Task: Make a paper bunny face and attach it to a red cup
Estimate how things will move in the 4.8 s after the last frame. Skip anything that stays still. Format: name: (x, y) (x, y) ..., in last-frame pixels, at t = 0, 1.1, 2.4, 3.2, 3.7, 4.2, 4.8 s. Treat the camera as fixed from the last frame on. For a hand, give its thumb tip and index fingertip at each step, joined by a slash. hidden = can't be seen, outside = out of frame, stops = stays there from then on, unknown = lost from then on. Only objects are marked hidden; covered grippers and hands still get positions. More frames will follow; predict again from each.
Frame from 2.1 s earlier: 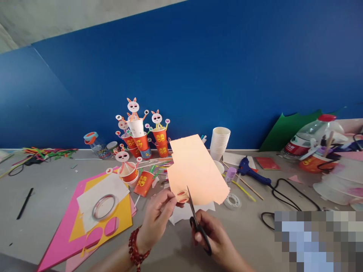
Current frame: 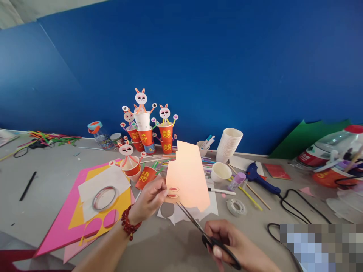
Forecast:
black-handled scissors: (205, 233) (199, 226) (199, 224) (198, 224) (197, 226) (195, 228) (197, 230)
peach paper sheet: (188, 175) (192, 173) (195, 171) (195, 173) (202, 173) (194, 185) (213, 194)
small peach paper bunny ears cutout: (172, 193) (178, 196) (180, 200) (180, 200) (178, 198) (173, 192) (176, 202)
left hand: (167, 190)/(162, 198) (174, 195)/(183, 187) (176, 198)/(186, 194) (175, 197)/(185, 195) (172, 195)/(173, 200) (167, 185)/(169, 192) (171, 193)/(170, 199)
right hand: (212, 252)/(215, 248) (208, 241)/(202, 242) (204, 238)/(201, 240) (200, 235)/(204, 240) (198, 238)/(202, 240) (202, 240)/(196, 247) (202, 245)/(204, 244)

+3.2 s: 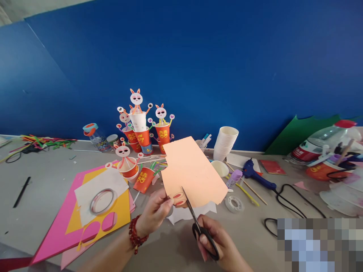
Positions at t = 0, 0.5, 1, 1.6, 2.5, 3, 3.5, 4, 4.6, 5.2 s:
peach paper sheet: (192, 172) (200, 172) (191, 184) (211, 193) (204, 193) stops
small peach paper bunny ears cutout: (178, 199) (176, 198) (171, 192) (174, 202) (176, 201) stops
left hand: (174, 197)/(183, 194) (170, 195)/(171, 200) (165, 186)/(167, 192) (169, 193)/(168, 199) (172, 192)/(169, 200) (172, 192)/(169, 200) (171, 193)/(169, 201) (171, 193)/(169, 200) (181, 201)/(182, 199) (172, 193)/(171, 202)
right hand: (199, 234)/(203, 238) (197, 237)/(201, 239) (200, 239)/(195, 246) (200, 244)/(203, 242) (197, 241)/(200, 240) (196, 240)/(201, 240) stops

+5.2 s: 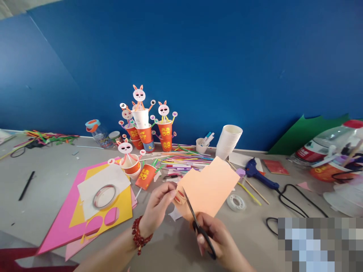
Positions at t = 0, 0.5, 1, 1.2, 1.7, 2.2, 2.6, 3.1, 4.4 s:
black-handled scissors: (196, 222) (195, 222) (196, 223) (196, 223) (197, 223) (197, 222) (196, 221) (209, 220) (222, 224)
peach paper sheet: (208, 188) (201, 194) (197, 198) (199, 197) (200, 202) (196, 210) (196, 207) (187, 224) (194, 260)
small peach paper bunny ears cutout: (179, 197) (177, 198) (177, 199) (177, 200) (179, 202) (179, 201) (179, 201) (165, 211) (150, 236)
left hand: (175, 190)/(174, 199) (173, 190)/(172, 200) (173, 190)/(172, 200) (174, 191)/(172, 202) (176, 193)/(173, 204) (177, 192)/(174, 203) (177, 193)/(175, 204) (161, 206)/(165, 214) (144, 229)/(150, 238)
right hand: (197, 235)/(203, 236) (197, 234)/(202, 238) (196, 234)/(204, 237) (196, 238)/(203, 238) (200, 234)/(203, 239) (198, 232)/(206, 236) (196, 232)/(204, 233) (204, 226)/(208, 227) (218, 240)/(219, 222)

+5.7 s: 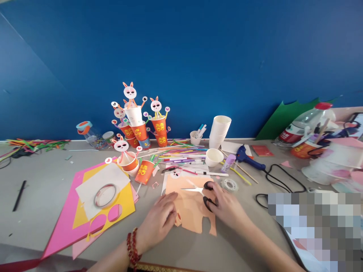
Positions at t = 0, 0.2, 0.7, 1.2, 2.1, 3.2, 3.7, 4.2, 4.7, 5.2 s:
black-handled scissors: (203, 191) (203, 187) (203, 188) (200, 194) (194, 199) (194, 200) (211, 187) (213, 189) (195, 202) (194, 201)
peach paper sheet: (191, 202) (193, 200) (198, 188) stops
small peach paper bunny ears cutout: (178, 218) (181, 219) (187, 194) (187, 184) (184, 184) (183, 184) (191, 197) (195, 198) (185, 183) (184, 184)
left hand: (175, 213)/(177, 218) (177, 212)/(179, 219) (184, 187)/(185, 198) (184, 179)/(188, 187) (180, 179)/(184, 185) (180, 179)/(184, 186) (190, 190)/(189, 200) (196, 198)/(193, 204) (185, 184)/(185, 190) (185, 184)/(186, 191)
right hand: (210, 200)/(206, 191) (209, 194)/(206, 184) (196, 194)/(197, 193) (198, 201)/(197, 206) (192, 207)/(193, 213) (191, 206)/(195, 216) (199, 196)/(200, 192) (200, 194)/(203, 191) (191, 206)/(192, 212) (191, 206)/(192, 213)

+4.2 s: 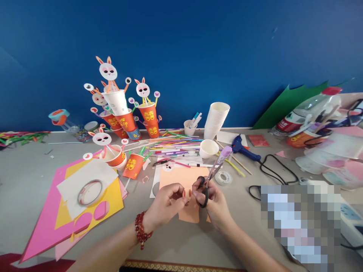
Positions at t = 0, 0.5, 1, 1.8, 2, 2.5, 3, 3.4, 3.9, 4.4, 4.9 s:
black-handled scissors: (206, 184) (186, 199) stops
small peach paper bunny ears cutout: (187, 194) (175, 180) (175, 181) stops
left hand: (187, 195)/(185, 202) (175, 181)/(175, 188) (176, 181)/(177, 188) (176, 182)/(178, 187) (175, 182)/(178, 187) (176, 182)/(178, 188) (175, 183)/(177, 188) (175, 182)/(176, 188) (175, 182)/(175, 189) (174, 182)/(174, 189) (173, 182)/(171, 190)
right hand: (192, 191)/(195, 187) (181, 205)/(183, 209) (181, 205)/(182, 210) (181, 207)/(182, 212) (180, 207)/(182, 211) (181, 207)/(182, 212) (181, 206)/(182, 213) (181, 206)/(183, 212) (181, 206)/(184, 214) (181, 206)/(186, 214) (181, 206)/(187, 215)

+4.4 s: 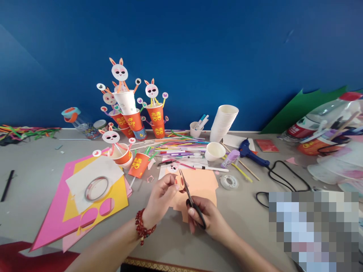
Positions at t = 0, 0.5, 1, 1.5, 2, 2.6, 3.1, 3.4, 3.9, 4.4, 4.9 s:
black-handled scissors: (191, 199) (190, 199) (191, 200) (192, 200) (193, 199) (211, 189) (215, 186) (215, 186) (192, 202) stops
small peach paper bunny ears cutout: (179, 183) (178, 183) (179, 183) (178, 183) (179, 183) (192, 204) (193, 191) (192, 189) (182, 180) stops
left hand: (180, 183)/(179, 190) (179, 183)/(177, 191) (178, 184)/(176, 190) (178, 182)/(174, 191) (178, 182)/(175, 190) (192, 204)/(186, 207) (192, 193)/(189, 198) (189, 190)/(188, 196) (181, 182)/(183, 186) stops
right hand: (186, 207)/(190, 217) (187, 208)/(192, 217) (187, 209)/(194, 216) (188, 209)/(196, 216) (188, 208)/(197, 216) (195, 200)/(199, 194) (198, 193)/(202, 190) (197, 191)/(202, 190) (186, 209)/(187, 213) stops

